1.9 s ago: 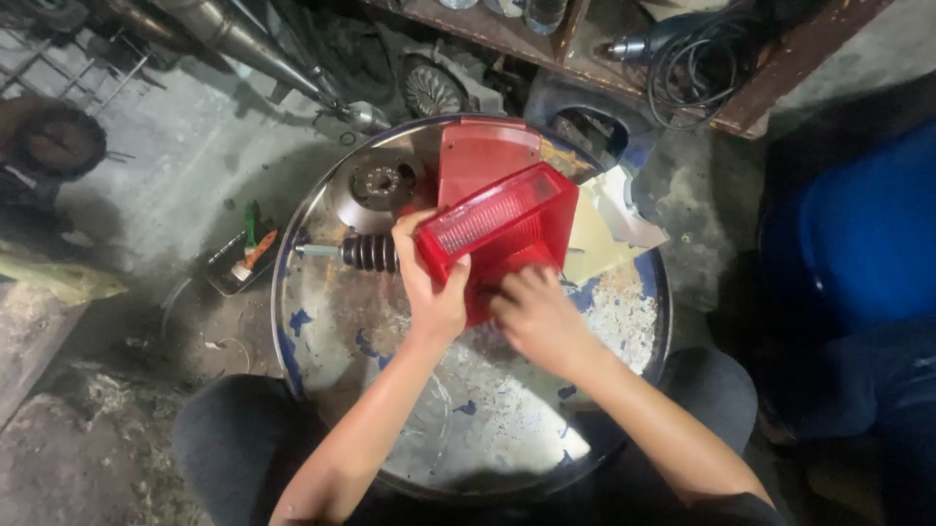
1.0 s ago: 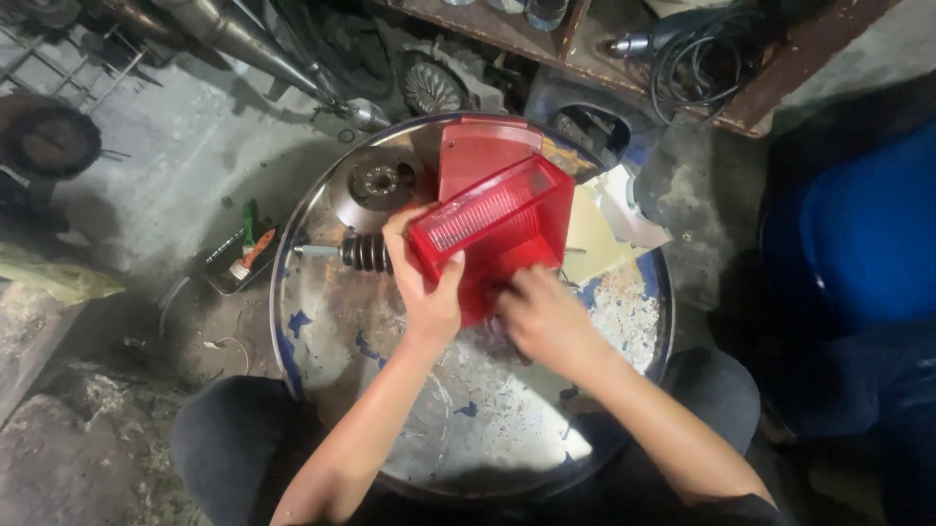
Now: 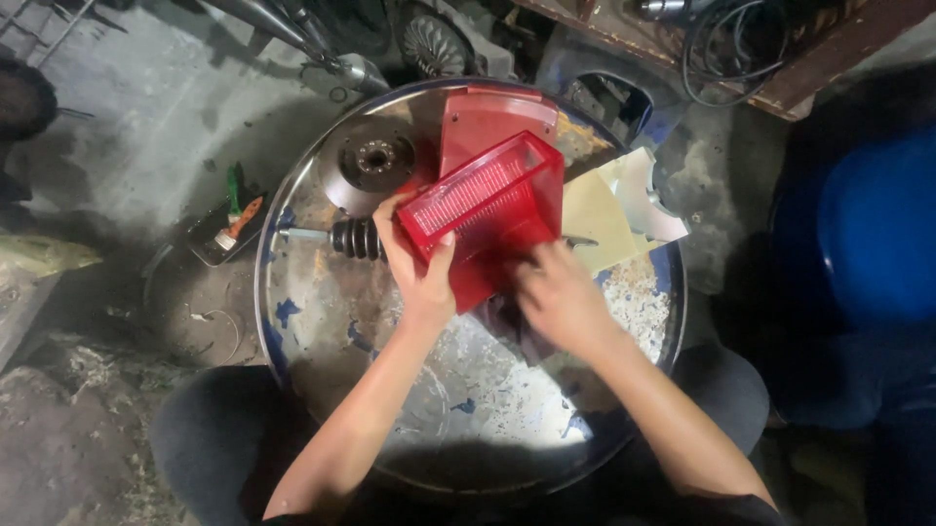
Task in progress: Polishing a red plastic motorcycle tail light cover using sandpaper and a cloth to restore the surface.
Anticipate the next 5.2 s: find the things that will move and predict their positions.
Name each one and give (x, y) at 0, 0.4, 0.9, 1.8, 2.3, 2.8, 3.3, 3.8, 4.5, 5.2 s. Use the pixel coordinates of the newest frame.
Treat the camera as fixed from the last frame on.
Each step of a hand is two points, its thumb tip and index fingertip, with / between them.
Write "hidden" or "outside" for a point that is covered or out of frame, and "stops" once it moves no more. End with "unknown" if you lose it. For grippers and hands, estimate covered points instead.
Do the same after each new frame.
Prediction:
red plastic tail light cover: (486, 215) (477, 210) (482, 215) (525, 259) (519, 244) (492, 233) (473, 217) (472, 215) (477, 213) (459, 227)
dark purple cloth: (521, 324) (488, 305) (506, 324) (518, 328) (512, 317) (513, 326) (514, 320) (526, 295) (545, 304) (533, 309)
left hand: (453, 231)/(412, 196) (444, 229)/(403, 196) (452, 242)/(409, 200) (506, 310)/(459, 254) (494, 298)/(446, 241) (460, 268)/(411, 220) (433, 224)/(386, 205) (416, 229)/(393, 210) (409, 224)/(390, 188) (413, 237)/(379, 184)
right hand: (516, 289)/(518, 271) (490, 314)/(491, 305) (500, 304)/(509, 297) (523, 275)/(524, 275) (518, 274)/(524, 263) (532, 280)/(524, 260) (526, 266)/(514, 258) (532, 295)/(526, 285) (602, 232)/(597, 229) (560, 242)/(553, 217)

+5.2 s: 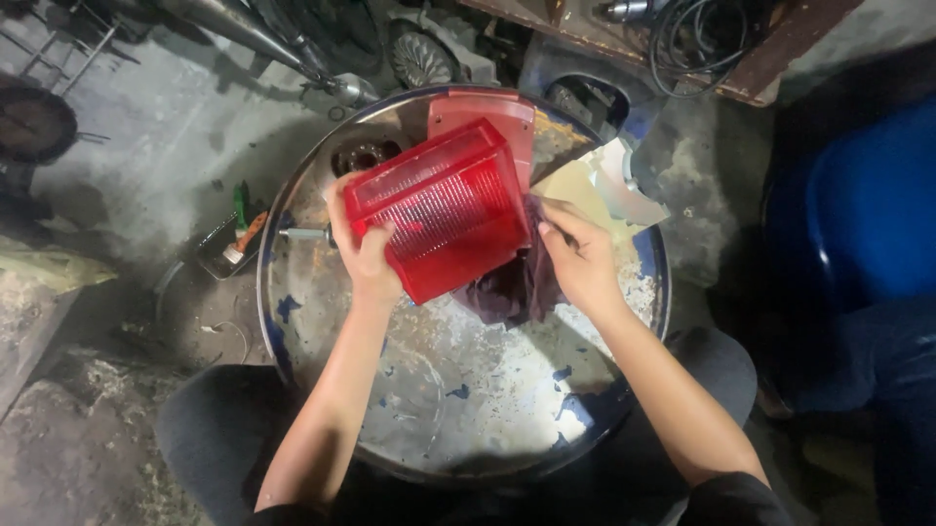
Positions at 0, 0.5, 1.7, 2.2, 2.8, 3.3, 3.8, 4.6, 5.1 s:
red plastic tail light cover: (439, 209) (478, 210) (505, 229) (521, 243) (528, 245) (512, 239) (486, 201) (479, 194) (497, 203)
dark purple cloth: (515, 286) (510, 285) (518, 288) (546, 298) (517, 319) (486, 322) (475, 289) (486, 278) (484, 282)
left hand: (396, 219)/(363, 173) (444, 253)/(423, 190) (461, 247)/(468, 201) (487, 271)/(505, 231) (482, 284)/(494, 237) (466, 273)/(467, 225) (418, 278)/(442, 179) (444, 233)/(434, 173) (462, 248)/(459, 186)
right hand: (536, 221)/(528, 198) (553, 215)/(543, 199) (591, 210)/(588, 193) (588, 236)/(592, 220) (516, 295)/(502, 290) (490, 298)/(463, 302) (485, 251)/(453, 255) (520, 224)/(493, 209) (512, 266)/(477, 252)

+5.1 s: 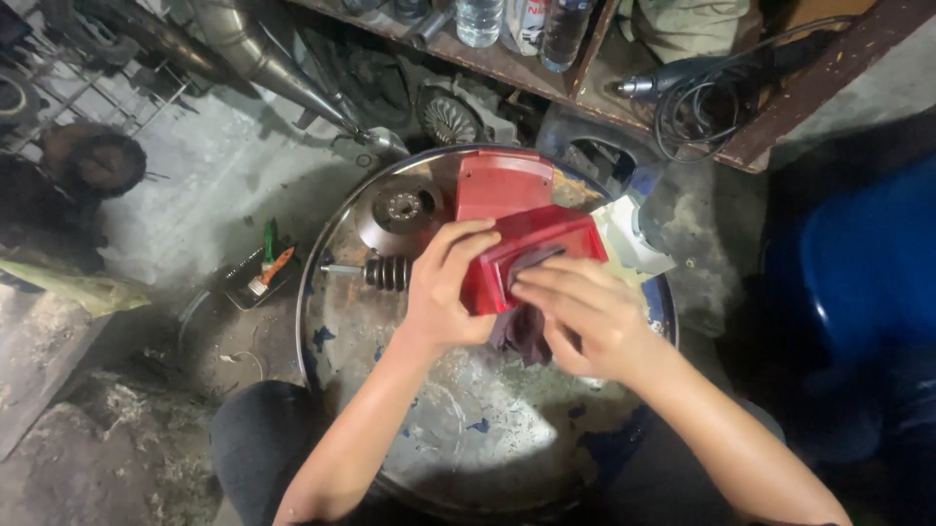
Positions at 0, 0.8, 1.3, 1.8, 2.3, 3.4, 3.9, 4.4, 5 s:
red plastic tail light cover: (532, 253) (522, 253) (516, 247) (523, 249) (528, 249) (512, 247) stops
left hand: (499, 290)/(502, 238) (480, 284)/(495, 237) (479, 273)/(488, 233) (488, 278)/(488, 241) (490, 279)/(495, 243) (475, 271)/(491, 238) (469, 272)/(488, 242) (466, 271)/(484, 241) (484, 287)/(474, 252)
right hand: (547, 307)/(516, 294) (564, 293)/(532, 287) (556, 285)/(521, 275) (530, 312)/(498, 297) (542, 307)/(505, 284) (566, 302)/(547, 229) (551, 326)/(522, 256) (552, 317)/(525, 262) (602, 285)/(572, 237)

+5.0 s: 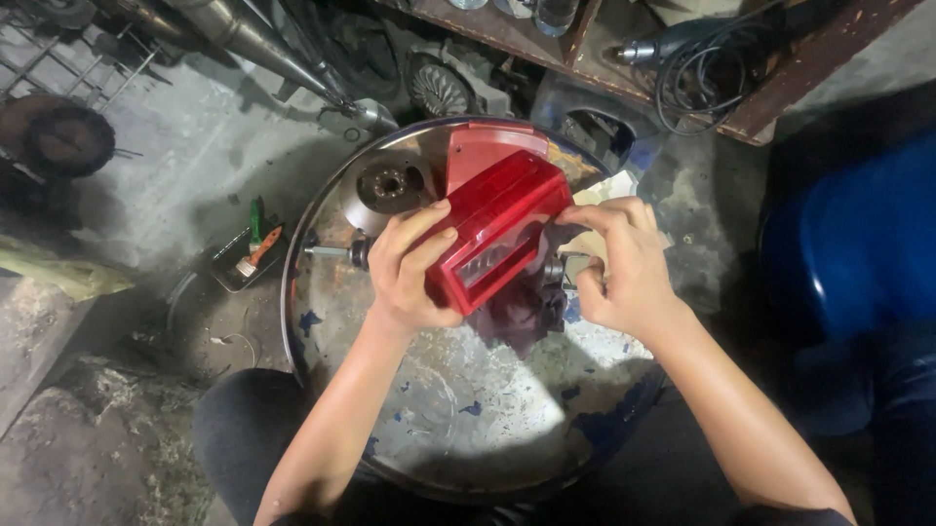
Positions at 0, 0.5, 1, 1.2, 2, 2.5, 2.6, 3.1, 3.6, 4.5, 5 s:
red plastic tail light cover: (500, 231) (503, 229) (500, 226) (504, 226) (519, 229) (517, 227) (515, 223) (512, 220) (520, 223) stops
dark purple cloth: (519, 307) (518, 308) (516, 306) (520, 303) (501, 317) (504, 317) (512, 309) (521, 303) (520, 306) (523, 303) (515, 312)
left hand: (471, 270)/(459, 233) (480, 284)/(455, 229) (472, 292)/(449, 226) (472, 294)/(442, 224) (496, 289)/(453, 230) (480, 269)/(459, 229) (484, 269)/(453, 228) (472, 259)/(453, 224) (482, 263)/(458, 228) stops
right hand: (597, 265)/(565, 215) (591, 256)/(553, 231) (557, 262)/(550, 227) (565, 242)/(554, 224) (550, 285)/(545, 259) (566, 287)/(567, 266) (576, 263)/(579, 245) (569, 276)/(578, 273) (590, 267)/(585, 238) (592, 266)/(588, 233) (589, 285)/(560, 225)

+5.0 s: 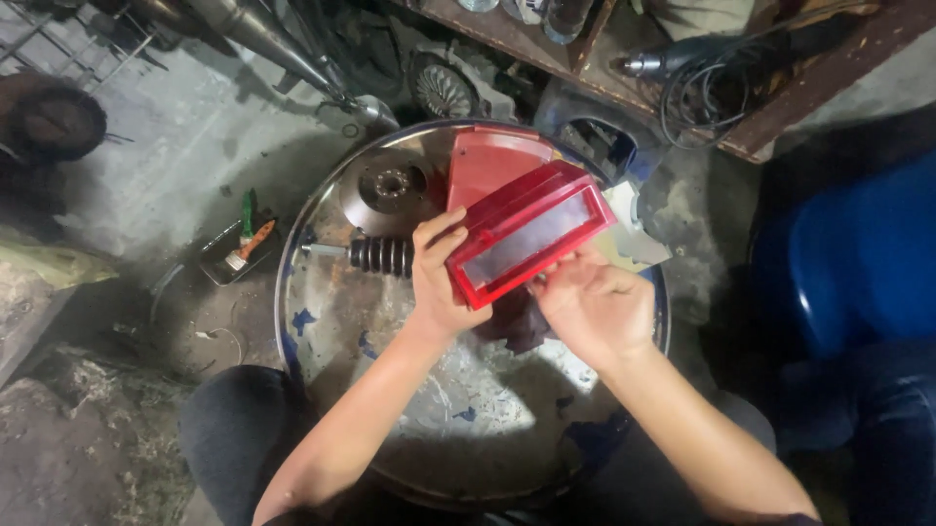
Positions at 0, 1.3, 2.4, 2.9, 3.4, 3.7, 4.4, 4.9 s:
red plastic tail light cover: (528, 234) (542, 251) (544, 255) (543, 255) (549, 256) (546, 245) (553, 244) (555, 243)
dark purple cloth: (515, 320) (532, 322) (526, 327) (524, 329) (520, 335) (501, 334) (512, 325) (510, 326)
left hand: (482, 265)/(466, 234) (503, 283)/(486, 249) (497, 291)/(482, 250) (495, 297)/(480, 256) (507, 291)/(486, 254) (513, 286)/(480, 245) (509, 280)/(494, 243) (525, 279)/(501, 243)
right hand: (590, 295)/(564, 234) (621, 250)/(604, 229) (624, 253)/(598, 231) (637, 244)/(580, 244) (649, 257)/(586, 240) (609, 281)/(552, 271) (639, 254)/(584, 234) (642, 245)/(565, 225)

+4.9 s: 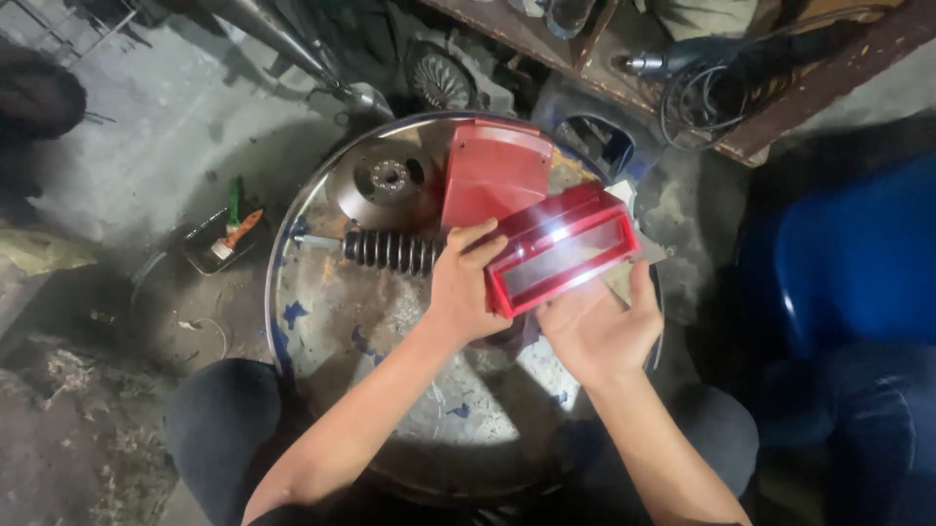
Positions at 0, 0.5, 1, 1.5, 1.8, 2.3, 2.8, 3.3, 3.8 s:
red plastic tail light cover: (559, 248) (554, 254) (553, 254) (550, 248) (539, 242) (523, 233) (498, 231) (475, 230) (469, 241)
dark purple cloth: (512, 332) (511, 335) (505, 334) (527, 321) (511, 323) (520, 306) (556, 288) (676, 297) (592, 322)
left hand: (527, 283)/(504, 246) (535, 301)/(500, 256) (526, 288)/(499, 249) (507, 282)/(493, 243) (490, 275)/(476, 236) (475, 263)/(462, 229) (450, 242)/(431, 204) (413, 218)/(398, 213) (409, 222)/(398, 216)
right hand: (648, 254)/(572, 231) (668, 259)/(529, 248) (655, 277)/(545, 242) (692, 253)/(603, 215) (631, 282)/(595, 259) (581, 287)/(568, 244) (625, 281)/(633, 241) (746, 358)/(824, 301) (651, 337)/(645, 314)

